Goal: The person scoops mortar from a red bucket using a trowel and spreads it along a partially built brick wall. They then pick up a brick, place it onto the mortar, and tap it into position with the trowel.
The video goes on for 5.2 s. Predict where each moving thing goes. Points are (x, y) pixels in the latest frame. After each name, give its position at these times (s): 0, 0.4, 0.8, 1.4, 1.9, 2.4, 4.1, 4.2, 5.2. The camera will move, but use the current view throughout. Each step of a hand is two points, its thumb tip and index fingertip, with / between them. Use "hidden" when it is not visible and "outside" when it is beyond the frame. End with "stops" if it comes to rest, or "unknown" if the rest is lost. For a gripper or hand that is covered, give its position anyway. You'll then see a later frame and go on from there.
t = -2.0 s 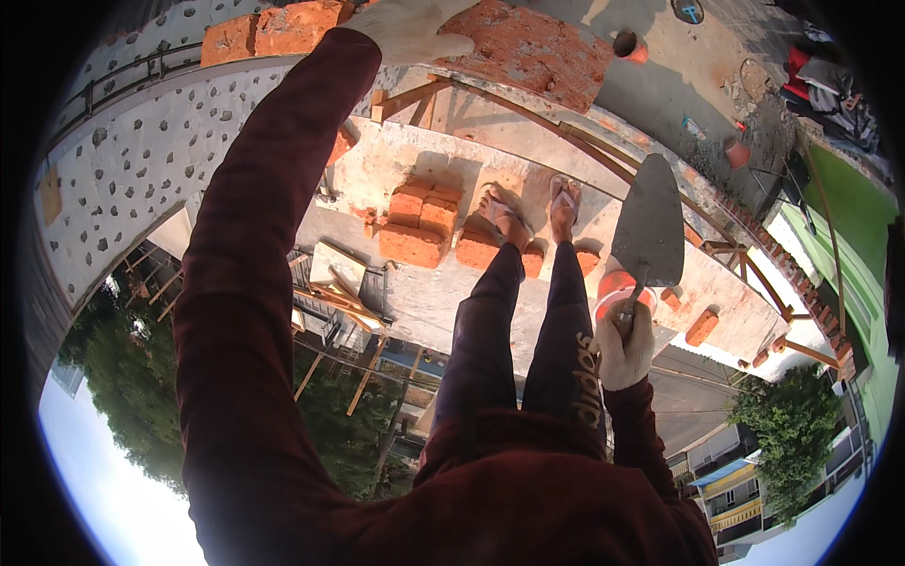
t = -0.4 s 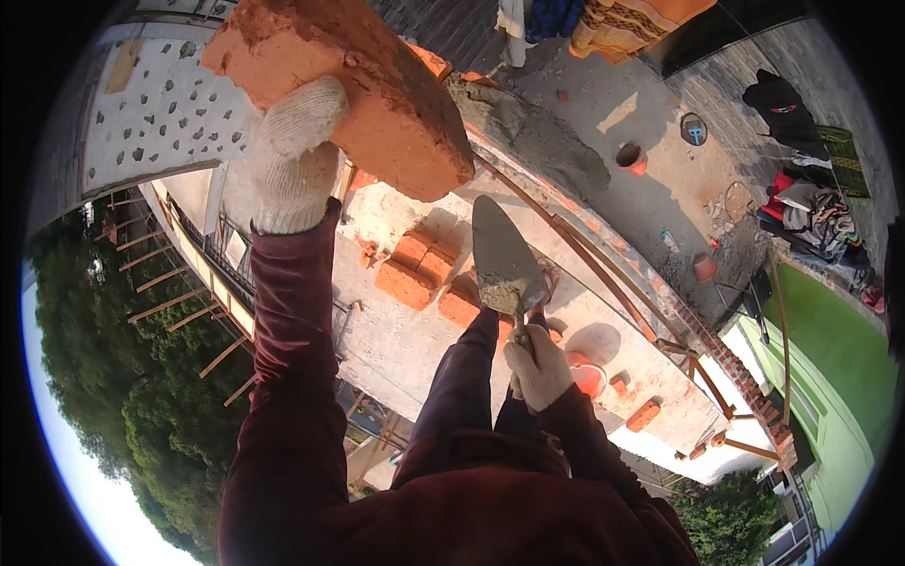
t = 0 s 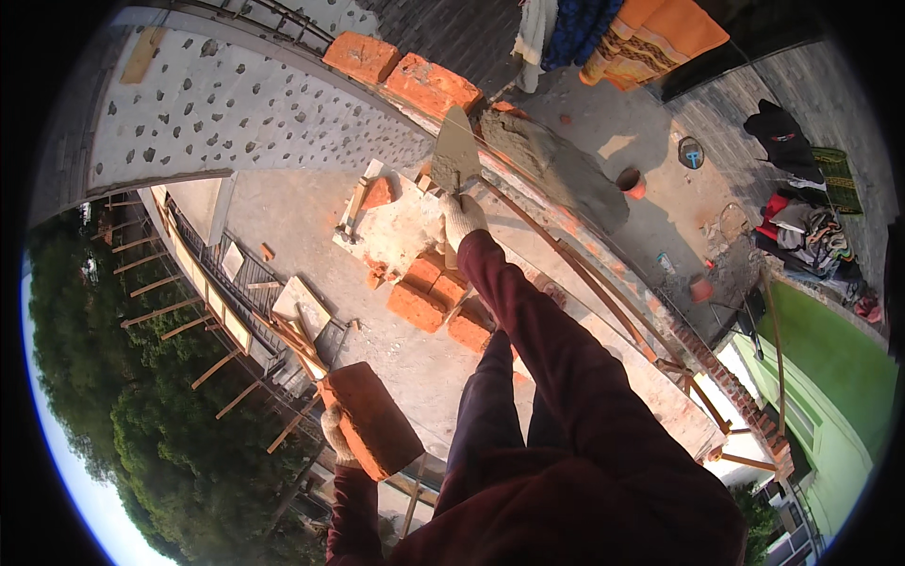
metal trowel with wooden handle: (455, 156) (465, 162) (482, 159) (492, 201) (594, 255) (625, 205) (598, 218) (594, 220) (532, 269)
red clay brick: (372, 420) (393, 437) (381, 435) (384, 432) (404, 429) (416, 436) (422, 411) stops
left hand: (330, 411)/(349, 385) (356, 429)/(374, 404) (341, 426)/(363, 403) (342, 423)/(374, 397) (361, 415)/(393, 395) (376, 425)/(399, 405) (382, 389)/(404, 375) (381, 391)/(403, 378) (384, 397)/(404, 377)
right hand: (442, 193)/(442, 203) (445, 185)/(440, 194) (451, 176)/(452, 182) (488, 259)/(495, 261) (597, 322)/(609, 313) (647, 269)/(656, 258) (605, 265)/(613, 267) (605, 263)/(613, 269) (549, 317)/(547, 322)

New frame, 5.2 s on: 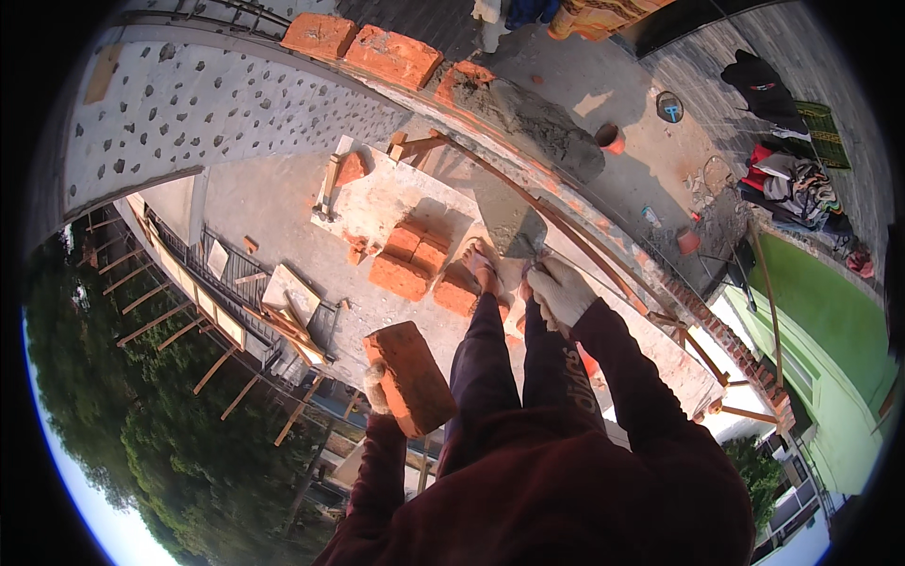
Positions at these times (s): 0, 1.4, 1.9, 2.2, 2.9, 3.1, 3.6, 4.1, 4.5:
metal trowel with wooden handle: (511, 222) (479, 137) (456, 143) (473, 144) (433, 131) (433, 125) (466, 137) (488, 201) (602, 190)
red clay brick: (410, 378) (392, 389) (394, 387) (396, 384) (397, 378) (397, 381) (387, 379) (395, 376) (400, 373)
left hand: (374, 367)/(393, 346) (350, 384)/(381, 358) (354, 379)/(384, 355) (358, 375)/(387, 352) (355, 367)/(383, 349) (355, 368)/(382, 350) (346, 371)/(373, 350) (356, 366)/(382, 344) (363, 361)/(384, 341)
right hand: (532, 270)/(531, 276) (452, 179)/(460, 178) (440, 185)/(440, 192) (471, 177)/(461, 187) (428, 168)/(426, 181) (425, 151)/(421, 161) (435, 168)/(440, 174) (504, 260)/(511, 259) (612, 229)/(622, 215)

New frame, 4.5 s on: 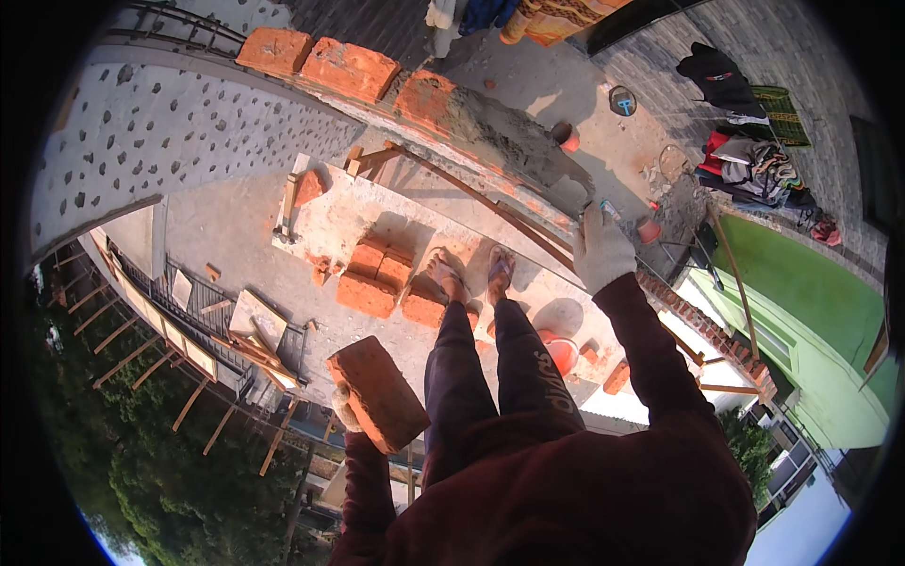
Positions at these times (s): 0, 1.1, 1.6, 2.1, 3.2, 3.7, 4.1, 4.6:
metal trowel with wooden handle: (566, 192) (535, 213) (559, 223) (545, 194) (542, 298) (552, 288) (603, 169) (552, 149)
red clay brick: (379, 393) (389, 413) (394, 411) (392, 364) (525, 148) (527, 151) (525, 149) (513, 148)
left hand: (340, 385)/(358, 362) (347, 397)/(382, 378) (354, 396)/(392, 382) (398, 379)/(387, 326) (511, 174)/(578, 146) (517, 163)/(560, 125) (491, 142)/(512, 86) (490, 142)/(509, 85)
right hand: (578, 230)/(588, 215) (570, 268)/(580, 259) (578, 268)/(586, 260) (562, 239)/(535, 248) (548, 331)/(538, 342) (553, 345)/(552, 344) (579, 258)/(603, 222) (541, 227)/(560, 198)

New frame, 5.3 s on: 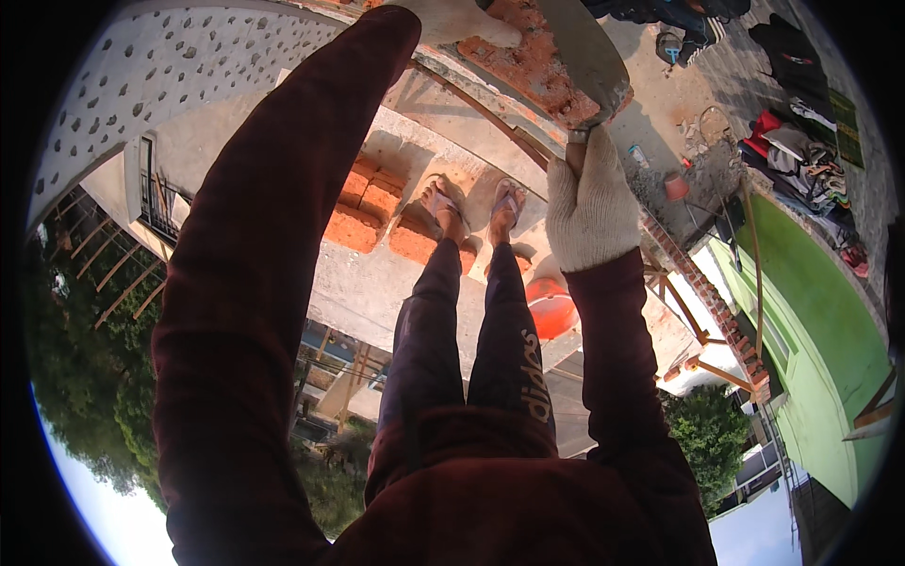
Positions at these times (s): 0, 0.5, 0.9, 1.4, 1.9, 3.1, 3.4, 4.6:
metal trowel with wooden handle: (591, 64) (571, 38) (574, 39) (618, 83) (622, 79) (647, 75) (598, 63) (566, 52)
red clay brick: (526, 62) (544, 60) (543, 61) (556, 76) (546, 69) (544, 59) (540, 57) (537, 62)
left hand: (505, 38)/outside (494, 42)/outside (498, 42)/outside (532, 51)/outside (526, 53)/outside (501, 51)/outside (504, 50)/outside (502, 38)/(497, 7)
right hand: (558, 161)/(588, 127) (542, 127)/(562, 111) (554, 119)/(570, 116) (590, 159)/(603, 154) (594, 151)/(604, 149) (585, 146)/(598, 138) (569, 129)/(580, 128) (537, 138)/(557, 125)

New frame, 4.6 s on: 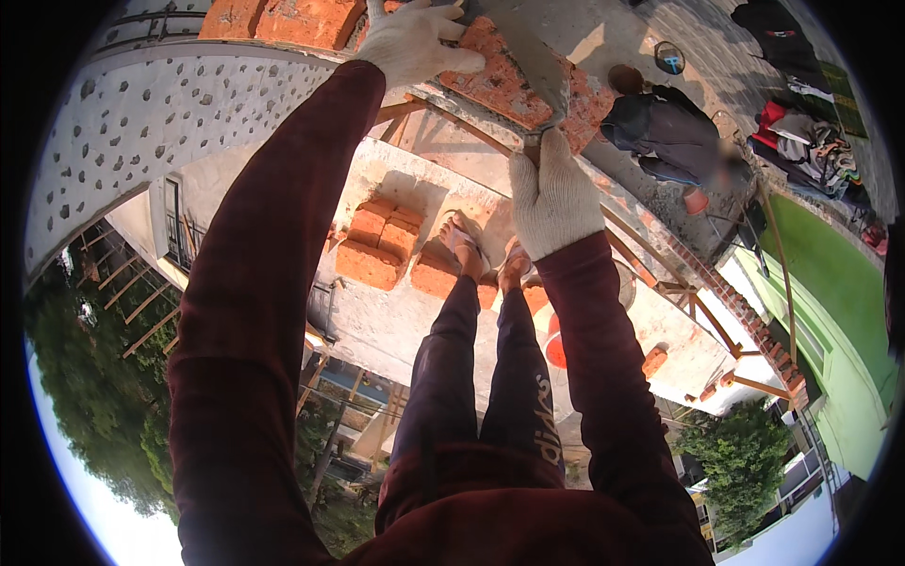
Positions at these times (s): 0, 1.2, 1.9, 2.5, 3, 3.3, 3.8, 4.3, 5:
metal trowel with wooden handle: (537, 71) (519, 222) (547, 239) (454, 132) (544, 169) (570, 215) outside (556, 6) (556, 57)
red clay brick: (523, 88) (508, 83) (524, 89) (537, 98) (548, 103) (524, 87) stops
left hand: (479, 68)/(473, 39) (466, 61)/(471, 28) (499, 85)/(518, 73) (495, 75)/(519, 74) (514, 88)/(519, 81) (434, 10)/outside (472, 376)/(470, 360) (546, 173)/(549, 113) (529, 165)/(525, 91)
right hand: (523, 160)/(542, 144) (502, 325)/(503, 318) (501, 319)/(510, 295) (498, 180)/(496, 165) (594, 222)/(598, 213) (616, 277)/(625, 266) (564, 83)/(553, 37) (626, 70)/(620, 57) (628, 121)/(615, 107)

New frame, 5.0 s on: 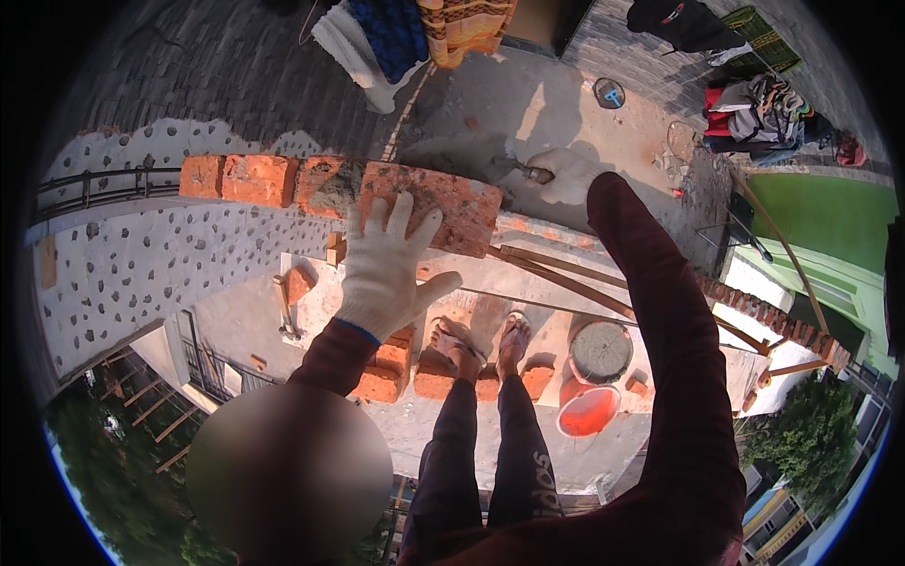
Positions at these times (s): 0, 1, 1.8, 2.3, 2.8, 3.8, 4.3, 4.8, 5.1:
metal trowel with wooden handle: (467, 157) (374, 118) (414, 151) (442, 176) (466, 172) (411, 284) (426, 268) (437, 278) (438, 267)
left hand: (452, 274)/(431, 210) (512, 438)/(497, 408) (411, 245)/(375, 208) (379, 223)/(390, 187) (387, 220)/(397, 182) (361, 212)/(387, 189) (367, 219)/(386, 186) (361, 218)/(381, 184) (368, 220)/(382, 183)
right hand: (549, 191)/(535, 182) (450, 193)/(460, 166) (470, 249)/(480, 197) (487, 267)/(493, 225) (499, 277)/(506, 246) (468, 340)/(476, 333) (481, 328)/(491, 328) (495, 336)/(497, 328) (489, 329)/(488, 319)

